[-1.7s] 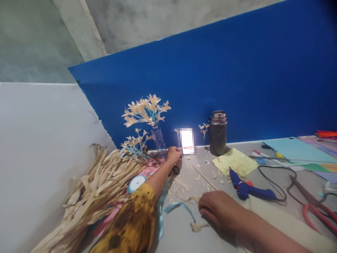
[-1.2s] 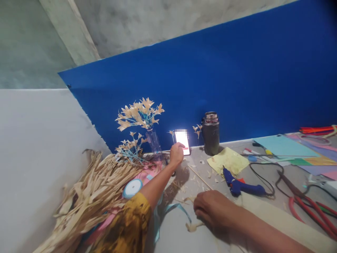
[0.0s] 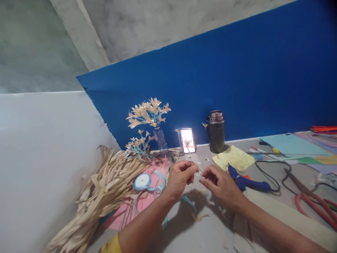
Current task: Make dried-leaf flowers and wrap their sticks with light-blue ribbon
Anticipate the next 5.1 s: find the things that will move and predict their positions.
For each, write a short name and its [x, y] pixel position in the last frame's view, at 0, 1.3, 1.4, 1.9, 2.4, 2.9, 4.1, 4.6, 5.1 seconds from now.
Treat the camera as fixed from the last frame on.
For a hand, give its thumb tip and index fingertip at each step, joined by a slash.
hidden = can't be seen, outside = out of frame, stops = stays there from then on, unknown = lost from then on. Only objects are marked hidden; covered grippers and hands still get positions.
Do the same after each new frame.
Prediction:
dried-leaf flower on a thin stick: [194, 166] [181, 174] [185, 180] [191, 182] [167, 158] [168, 159] [161, 155] [165, 163] [172, 160]
short light-blue ribbon strip: [187, 200] [187, 200] [187, 200] [187, 200] [187, 200] [187, 200] [176, 199] [188, 183] [185, 184]
left hand: [198, 167]/[197, 171] [193, 181]/[191, 186] [192, 183]/[194, 187] [196, 183]/[195, 192] [176, 169]/[176, 169] [172, 170]/[173, 170] [166, 166]/[166, 166] [176, 171]/[172, 176] [186, 168]/[179, 173]
right hand: [202, 178]/[204, 180] [198, 193]/[203, 200] [197, 193]/[203, 200] [198, 190]/[201, 198] [208, 173]/[208, 178] [208, 189]/[207, 192] [191, 201]/[186, 198] [187, 175]/[193, 180] [193, 204]/[197, 209]

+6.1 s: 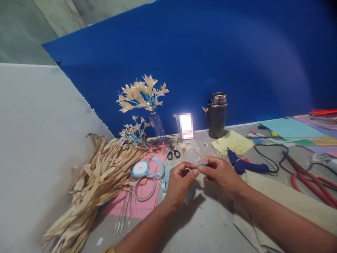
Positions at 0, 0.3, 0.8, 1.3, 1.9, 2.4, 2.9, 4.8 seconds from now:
dried-leaf flower on a thin stick: [184, 155] [184, 151] [210, 134] [211, 138] [209, 133] [215, 133] stops
short light-blue ribbon strip: [196, 171] [195, 175] [212, 154] [211, 154] [212, 150] [217, 140] [216, 142] [217, 144]
blue hot glue gun: [243, 165] [243, 165] [238, 161] [239, 161] [253, 140] [244, 138] [231, 141] [233, 144]
left hand: [200, 169]/[196, 170] [200, 169]/[196, 171] [220, 148]/[219, 146] [219, 149]/[216, 146] [216, 145]/[214, 144] [214, 145]/[216, 145] [212, 146]/[215, 145] [211, 147]/[214, 146]
right hand: [197, 167]/[200, 167] [200, 157]/[204, 165] [255, 168]/[240, 159] [251, 166]/[243, 161] [252, 142]/[246, 152] [243, 142]/[241, 154] [230, 144]/[235, 156] [232, 151]/[231, 155]

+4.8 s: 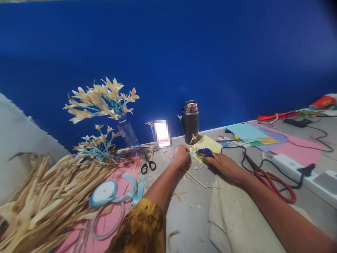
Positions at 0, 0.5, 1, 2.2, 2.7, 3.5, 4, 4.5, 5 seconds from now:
dried-leaf flower on a thin stick: [191, 142] [186, 136] [178, 134] [178, 155] [182, 159] [183, 162] stops
short light-blue ribbon strip: [192, 152] [192, 149] [190, 151] [184, 165] [182, 166] [183, 165] [185, 169] [185, 171] [183, 172]
blue hot glue gun: [205, 153] [216, 150] [220, 169] stops
left hand: [188, 155]/[191, 154] [191, 148]/[192, 147] [196, 142]/[191, 143] [180, 168]/[177, 167] [185, 170]/[182, 164] [186, 172]/[184, 165] [188, 175]/[185, 167] [187, 173]/[184, 163] [183, 173]/[183, 161]
right hand: [206, 158]/[205, 162] [214, 153]/[216, 158] [210, 152]/[207, 152] [183, 162]/[183, 160] [181, 163]/[183, 163] [187, 157]/[186, 159] [184, 162]/[185, 165] [183, 163]/[185, 161] [182, 163]/[186, 164]

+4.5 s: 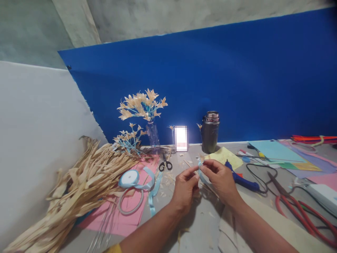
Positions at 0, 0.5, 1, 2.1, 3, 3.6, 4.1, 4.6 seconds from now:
dried-leaf flower on a thin stick: [200, 166] [200, 166] [202, 165] [198, 167] [192, 169] [190, 168] [185, 164] [184, 163]
short light-blue ribbon strip: [201, 174] [199, 174] [200, 172] [200, 178] [198, 175] [196, 173] [191, 183] [191, 183]
left hand: [203, 175]/[200, 166] [199, 175]/[199, 164] [195, 176]/[203, 166] [199, 173]/[199, 172] [198, 173]/[196, 176] [197, 170]/[194, 173] [191, 164]/[185, 168] [189, 166]/[186, 167]
right hand: [200, 165]/[202, 165] [200, 165]/[202, 167] [201, 165]/[202, 167] [200, 170]/[200, 172] [202, 173]/[198, 175] [198, 176]/[197, 170] [195, 177]/[197, 184] [195, 175]/[196, 184]

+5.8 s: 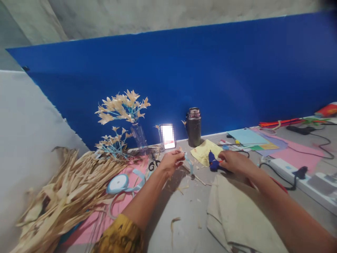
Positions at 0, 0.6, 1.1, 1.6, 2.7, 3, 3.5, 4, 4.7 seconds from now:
dried-leaf flower on a thin stick: [182, 154] [189, 150] [189, 148] [189, 148] [192, 145] [192, 146] [195, 150] [195, 146] [197, 143]
short light-blue ribbon strip: [190, 164] [196, 158] [196, 157] [197, 157] [199, 156] [199, 153] [198, 155] [203, 153] [206, 151]
blue hot glue gun: hidden [221, 152] [214, 156] [215, 156] [211, 169] stops
left hand: [187, 152]/[182, 154] [191, 149]/[188, 150] [191, 148]/[189, 149] [192, 147]/[190, 148] [194, 144]/[193, 146] [194, 145]/[191, 146] [195, 146]/[190, 148] [193, 142]/[194, 146] [199, 147]/[198, 149]

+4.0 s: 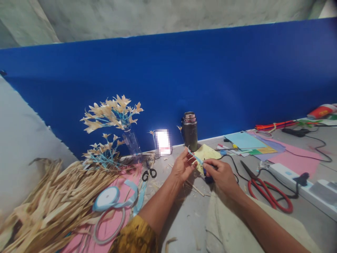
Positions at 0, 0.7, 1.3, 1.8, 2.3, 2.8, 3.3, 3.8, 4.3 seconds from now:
left hand: [189, 149]/[191, 153] [196, 154]/[194, 156] [204, 159]/[202, 161] [201, 160]/[198, 164] [194, 154]/[193, 159] [195, 153]/[193, 158] [194, 156]/[193, 162] [193, 156]/[192, 160] [196, 155]/[195, 159]

